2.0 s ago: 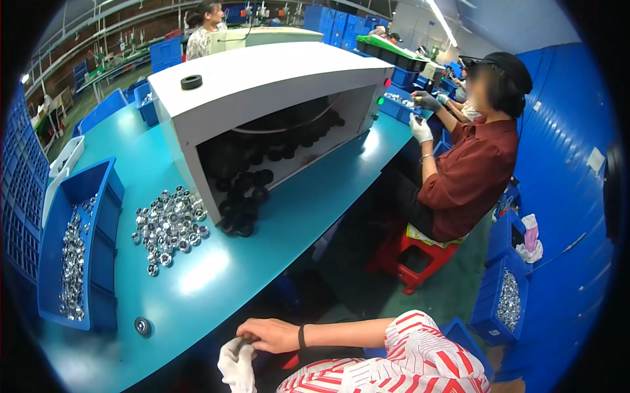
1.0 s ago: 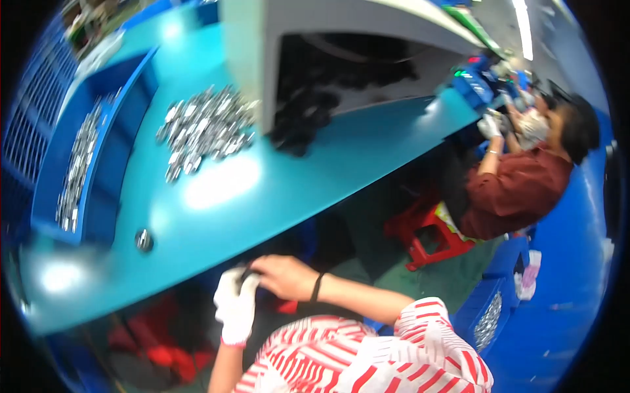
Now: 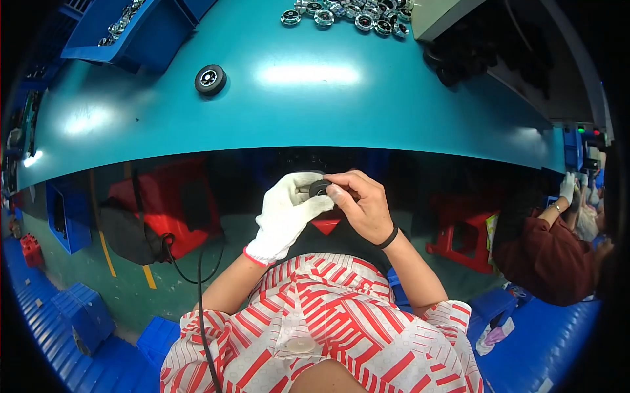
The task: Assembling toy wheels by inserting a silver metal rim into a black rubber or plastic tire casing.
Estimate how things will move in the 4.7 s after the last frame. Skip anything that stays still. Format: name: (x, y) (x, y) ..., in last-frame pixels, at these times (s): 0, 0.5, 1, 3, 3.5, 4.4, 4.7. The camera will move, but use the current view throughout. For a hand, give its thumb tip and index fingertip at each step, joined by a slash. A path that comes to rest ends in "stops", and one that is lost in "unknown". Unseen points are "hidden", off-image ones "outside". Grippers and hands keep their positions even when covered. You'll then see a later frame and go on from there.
right hand: (333, 190)/(331, 179) (337, 192)/(331, 185) (334, 195)/(333, 185) (324, 214)/(330, 182) (334, 205)/(326, 186) (323, 214)/(326, 180) (324, 215)/(324, 184)

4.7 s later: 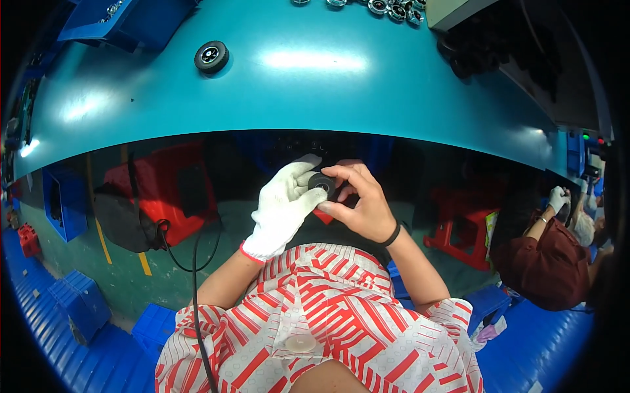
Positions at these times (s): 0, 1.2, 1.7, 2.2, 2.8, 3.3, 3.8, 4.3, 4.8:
black toy wheel with silver rim: (322, 187) (276, 73) (255, 56) (240, 34) (246, 38) stops
black rubber tire: hidden hidden hidden hidden hidden hidden (445, 81) (347, 170) (327, 181)
silver metal rim: hidden hidden hidden hidden (343, 17) (387, 64) stops
left hand: (323, 191)/(315, 161) (294, 181)/(294, 148) (256, 144)/(236, 108) (261, 90)/(251, 41) (275, 100)/(264, 65) (317, 130)/(321, 96) (336, 152)/(341, 124) (319, 176)/(316, 141) (313, 196)/(306, 160)
right hand: (327, 203)/(328, 171) (294, 107)/(299, 56) (281, 76)/(281, 42) (260, 25)/(264, 18) (341, 32)/(346, 20) (418, 70)/(434, 56) (437, 80)/(443, 76) (381, 154)/(343, 163) (354, 169)/(322, 169)

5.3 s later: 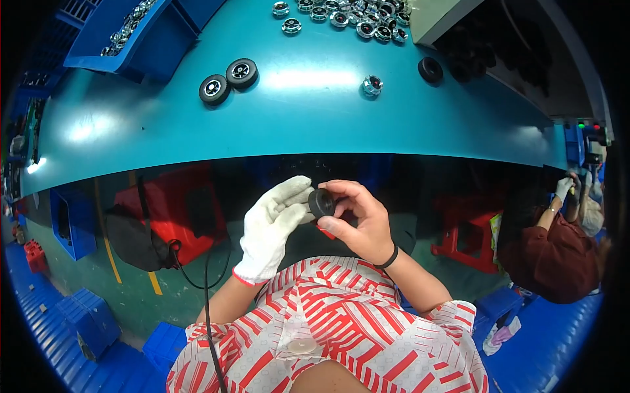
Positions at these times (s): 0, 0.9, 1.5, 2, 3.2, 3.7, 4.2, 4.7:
black rubber tire: (322, 203) (313, 215) (307, 187) (330, 196) (325, 196) (315, 176) (321, 183) (333, 178)
silver metal rim: (372, 85) (372, 85) (365, 122) (336, 199) hidden hidden hidden hidden
left hand: (304, 207)/(304, 182) (308, 229)/(316, 199) (290, 186)/(306, 173) (321, 199)/(327, 182) (330, 204)/(327, 184) (312, 181)/(312, 170) (325, 185)/(323, 172) (333, 186)/(336, 179)
right hand: (326, 219)/(326, 188) (329, 213)/(324, 187) (363, 132)/(363, 117) (340, 199)/(344, 187) (337, 205)/(338, 190) (319, 195)/(332, 174) (327, 197)/(336, 181) (349, 192)/(352, 170)

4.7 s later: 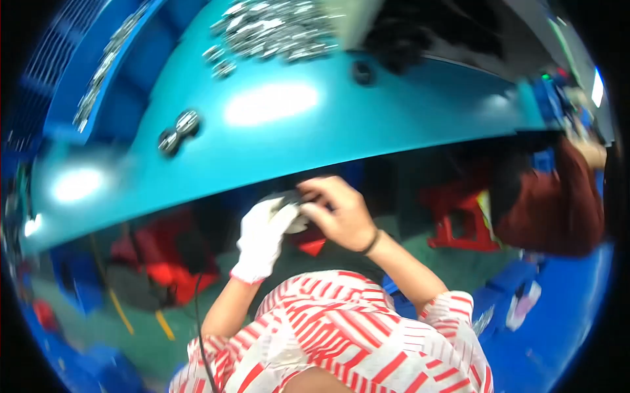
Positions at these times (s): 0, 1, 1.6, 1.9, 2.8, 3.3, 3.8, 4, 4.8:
black rubber tire: (290, 199) (291, 220) (293, 225) (296, 224) (282, 215) (275, 212) (286, 205) (302, 209) (295, 226)
silver metal rim: hidden (292, 223) (292, 225) hidden hidden hidden hidden (302, 209) hidden
left hand: (292, 207)/(295, 199) (297, 223)/(292, 212) (297, 226)/(285, 205) (298, 226)/(287, 212) (296, 229)/(291, 216) (289, 216)/(283, 204) (290, 210)/(289, 195) (290, 215)/(290, 199) (296, 231)/(287, 205)
right hand: (307, 208)/(305, 187) (298, 230)/(289, 208) (299, 236)/(290, 211) (297, 237)/(290, 214) (290, 242)/(285, 216) (282, 232)/(284, 208) (295, 223)/(298, 195) (301, 223)/(307, 196) (301, 225)/(296, 216)

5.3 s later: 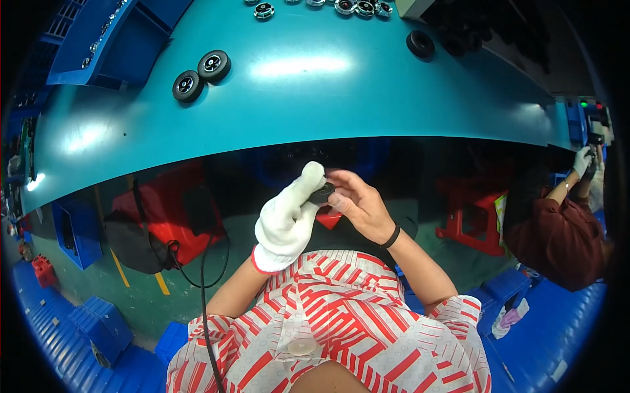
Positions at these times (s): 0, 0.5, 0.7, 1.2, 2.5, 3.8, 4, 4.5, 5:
black rubber tire: (322, 194) (319, 193) (316, 194) (252, 74) (240, 73) stops
silver metal rim: hidden (318, 193) (315, 194) (251, 72) (239, 71) stops
black rubber tire: (420, 44) (420, 44) (420, 44) (420, 44) (323, 198) (319, 190) (318, 190) (316, 191) (319, 183)
silver metal rim: (345, 7) (345, 7) (345, 7) (345, 7) (345, 7) (345, 7) (345, 7) (349, 10) (322, 190)
left hand: (315, 200)/(316, 168) (304, 194)/(304, 172) (302, 193)/(309, 171) (295, 189)/(285, 149) (328, 220)/(312, 175) (313, 202)/(312, 173) (313, 202)/(313, 172) (308, 198)/(309, 170) (312, 194)/(311, 165)
right hand: (330, 201)/(326, 179) (325, 210)/(329, 181) (322, 210)/(327, 178) (253, 96)/(252, 59) (345, 188)/(326, 195) (325, 208)/(333, 175) (323, 208)/(331, 177) (349, 21)/(351, 5) (333, 193)/(330, 178)

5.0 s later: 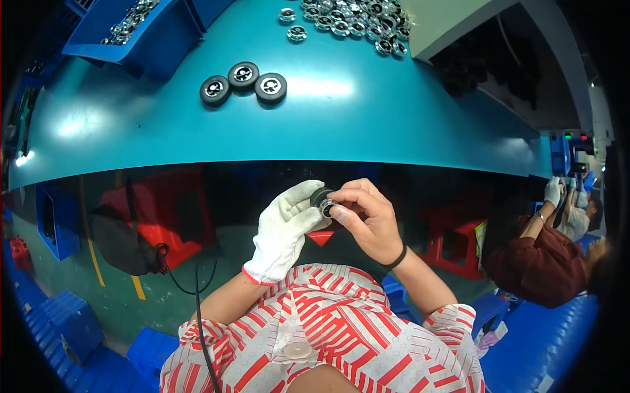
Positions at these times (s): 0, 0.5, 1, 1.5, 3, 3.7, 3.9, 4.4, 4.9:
black rubber tire: (323, 200) (328, 209) (323, 217) (321, 208) (319, 202) (324, 208) (325, 212) (319, 211) (324, 217)
silver metal rim: (329, 207) (328, 211) (322, 221) (319, 213) hidden (321, 210) (322, 214) (316, 214) (320, 218)
left hand: (316, 211)/(316, 184) (326, 222)/(318, 192) (324, 228)/(321, 202) (321, 220)/(317, 195) (321, 208)/(313, 193) (324, 213)/(326, 201) (325, 216)/(321, 202) (324, 217)/(322, 209) (325, 220)/(315, 196)
right hand: (336, 210)/(335, 197) (333, 221)/(333, 196) (330, 224)/(328, 212) (331, 221)/(325, 199) (326, 213)/(323, 194) (320, 225)/(330, 197) (320, 227)/(326, 199) stops

